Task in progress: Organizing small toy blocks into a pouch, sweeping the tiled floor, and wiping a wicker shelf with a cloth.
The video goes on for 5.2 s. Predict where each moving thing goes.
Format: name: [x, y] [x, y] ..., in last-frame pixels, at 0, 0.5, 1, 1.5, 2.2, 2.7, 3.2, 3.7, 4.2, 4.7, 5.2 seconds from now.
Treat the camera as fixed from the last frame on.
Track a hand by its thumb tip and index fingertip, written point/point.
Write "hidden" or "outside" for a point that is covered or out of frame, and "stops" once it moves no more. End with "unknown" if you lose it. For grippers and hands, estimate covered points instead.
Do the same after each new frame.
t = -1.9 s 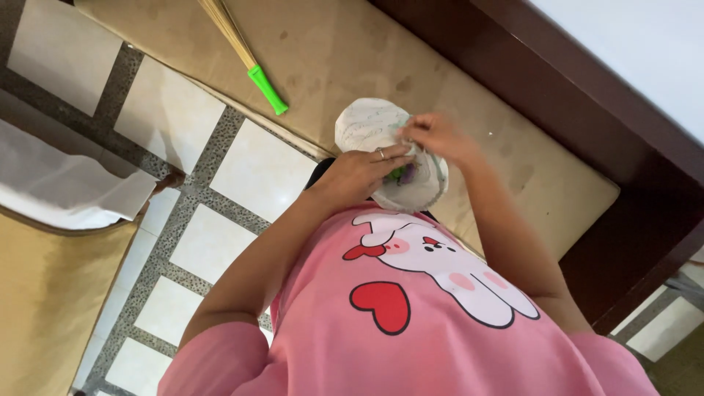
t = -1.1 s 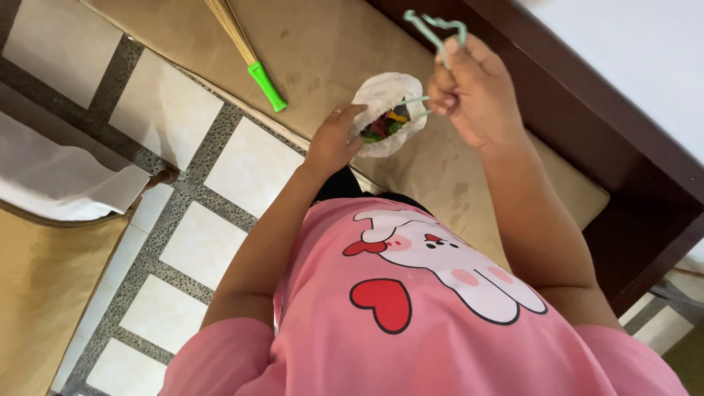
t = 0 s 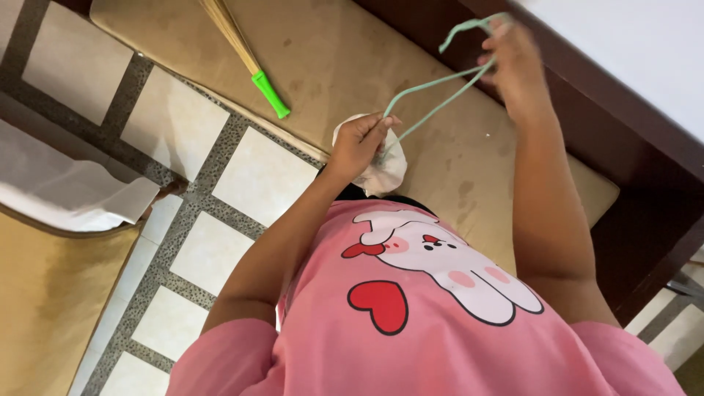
white drawstring pouch: [376, 160] [394, 151] [403, 147] [404, 149] [390, 111] [406, 152] [438, 123] [379, 114] [307, 141] [123, 158] outside
left hand: [390, 123]/[399, 124] [407, 115]/[418, 115] [413, 137]/[413, 135] [421, 130]/[410, 130] [420, 119]/[415, 116] [421, 122]/[419, 115] [447, 123]/[441, 120] [316, 59]/[322, 63] [226, 113]/[232, 116] [117, 159]/[116, 156] [29, 187]/[2, 172]
right hand: [516, 26]/[498, 25] [415, 132]/[417, 140] [427, 122]/[428, 120] [434, 109]/[434, 107] [425, 120]/[421, 119] [434, 132]/[427, 130] [461, 123]/[459, 117] [478, 124]/[473, 118] [386, 115]/[382, 108] [174, 161]/[178, 162] outside

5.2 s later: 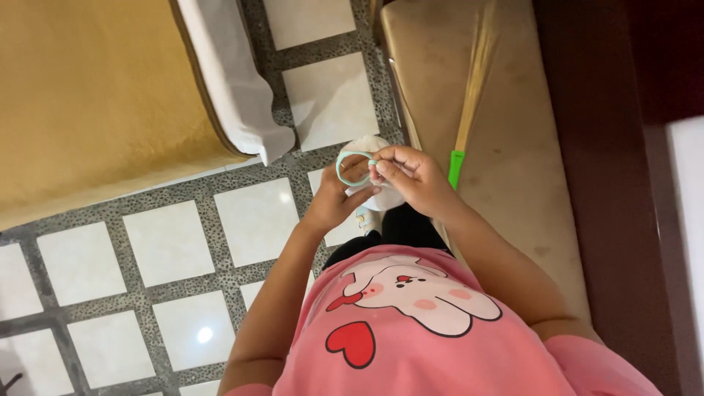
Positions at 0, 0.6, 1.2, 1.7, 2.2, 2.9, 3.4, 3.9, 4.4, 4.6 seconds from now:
white drawstring pouch: [371, 174] [348, 11] outside outside outside outside outside outside outside outside
left hand: [377, 193]/[377, 171] [339, 12]/[338, 12] outside outside outside outside outside outside outside outside
right hand: [381, 166]/[371, 166] outside outside outside outside outside outside unknown

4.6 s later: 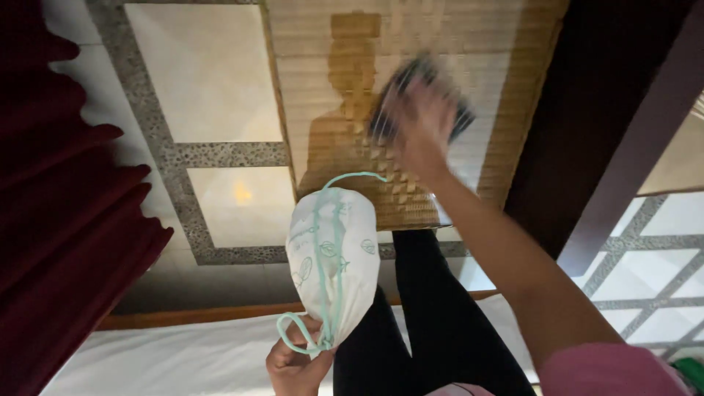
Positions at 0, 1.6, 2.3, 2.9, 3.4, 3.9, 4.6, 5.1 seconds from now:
white drawstring pouch: [333, 264] [245, 250] [300, 214] [429, 53] [458, 24] [465, 10] [518, 1] [518, 1]
dark checkered cloth: [421, 105] [335, 159] [405, 207] [483, 178] [486, 170] [485, 169] [372, 167] [250, 143]
left hand: [333, 344]/[320, 334] [217, 347]/[195, 342] [288, 325]/[271, 308] [529, 104]/[518, 88] [663, 4]/outside [532, 60]/outside [299, 188]/[289, 174] [273, 226]/[280, 215]
right hand: [404, 129]/[403, 89] [291, 162]/[281, 120] [368, 225]/[368, 190] [425, 183]/[449, 156] [425, 184]/[445, 154] [426, 180]/[448, 152] [351, 200]/[340, 167] [270, 175]/[247, 140]

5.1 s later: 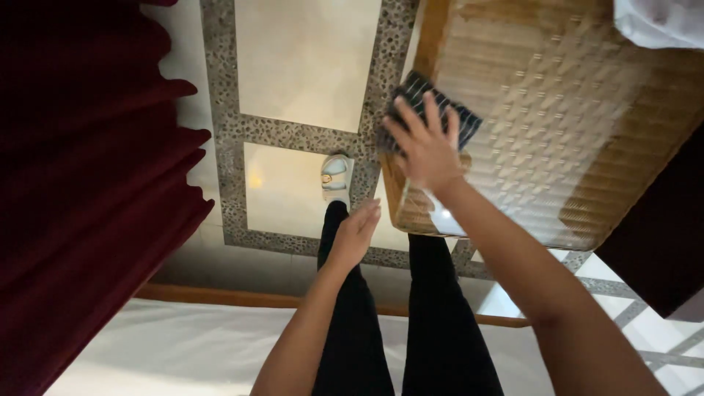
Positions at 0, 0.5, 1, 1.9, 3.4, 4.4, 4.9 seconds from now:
white drawstring pouch: [662, 20] [662, 20] [662, 20] [662, 20] [636, 32] [610, 26] [610, 26]
dark checkered cloth: [429, 116] [418, 121] [410, 125] [469, 187] [603, 214] [530, 209] [537, 215]
left hand: [377, 214]/[378, 204] [317, 234]/[319, 225] [310, 223]/[312, 212] [429, 155]/[435, 118] outside [556, 140]/[560, 98] [515, 165]/[539, 127]
right hand: [393, 159]/[385, 117] [400, 75]/[402, 43] [392, 163]/[397, 128] [441, 210]/[451, 181] [578, 205]/[609, 200] [496, 224]/[521, 199] [504, 221]/[543, 202]

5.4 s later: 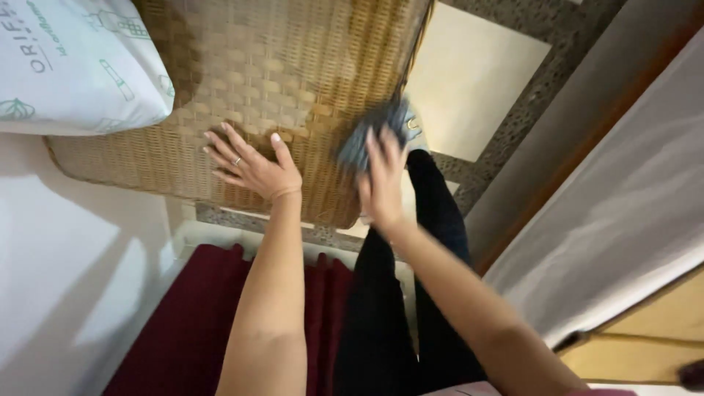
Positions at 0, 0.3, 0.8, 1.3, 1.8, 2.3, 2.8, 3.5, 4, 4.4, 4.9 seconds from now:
dark checkered cloth: [374, 134] [394, 140] [367, 181] [360, 150] [358, 150] [364, 189] [377, 172] [376, 179] [387, 170] [416, 71] [421, 35]
left hand: [273, 131]/[221, 123] [275, 133]/[225, 125] [311, 144]/[279, 113] [302, 150]/[279, 115] [301, 149]/[279, 112] [310, 147]/[287, 109] [309, 139]/[286, 101] [313, 123]/[279, 90] [325, 42]/[270, 32] stops
right hand: [364, 176]/[370, 137] [391, 159]/[402, 128] [370, 180]/[368, 167] [361, 151]/[352, 150] [360, 148]/[357, 142] [365, 190]/[366, 175] [377, 176]/[381, 156] [372, 192]/[381, 167] [383, 181]/[393, 153] [409, 89]/[420, 58] [421, 44]/[422, 26]

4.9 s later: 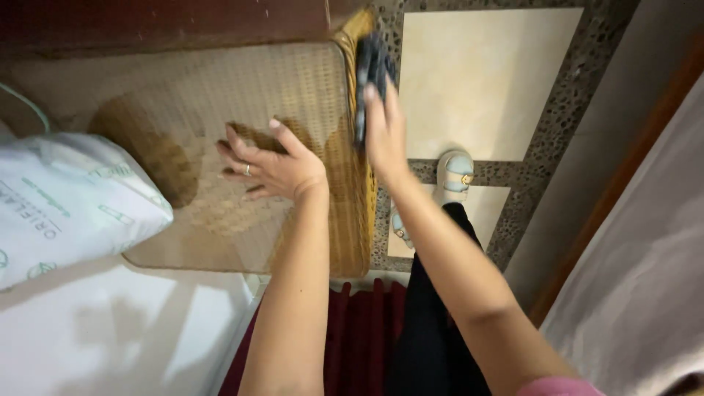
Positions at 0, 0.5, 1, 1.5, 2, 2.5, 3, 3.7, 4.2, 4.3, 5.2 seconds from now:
dark checkered cloth: [373, 79] [374, 65] [373, 57] [373, 62] [369, 89] [355, 97] outside outside outside outside outside
left hand: [274, 120]/[227, 128] [271, 125]/[224, 135] [268, 136]/[231, 154] [273, 136]/[227, 148] [272, 130]/[226, 138] [268, 136]/[231, 138] [262, 135]/[226, 137] [64, 111]/[87, 140] outside outside/[19, 59] outside
right hand: [372, 90]/[374, 68] [374, 78]/[380, 57] [374, 45]/[374, 49] [375, 77]/[379, 53] [366, 104]/[367, 74] [359, 115]/[354, 85] outside outside unknown

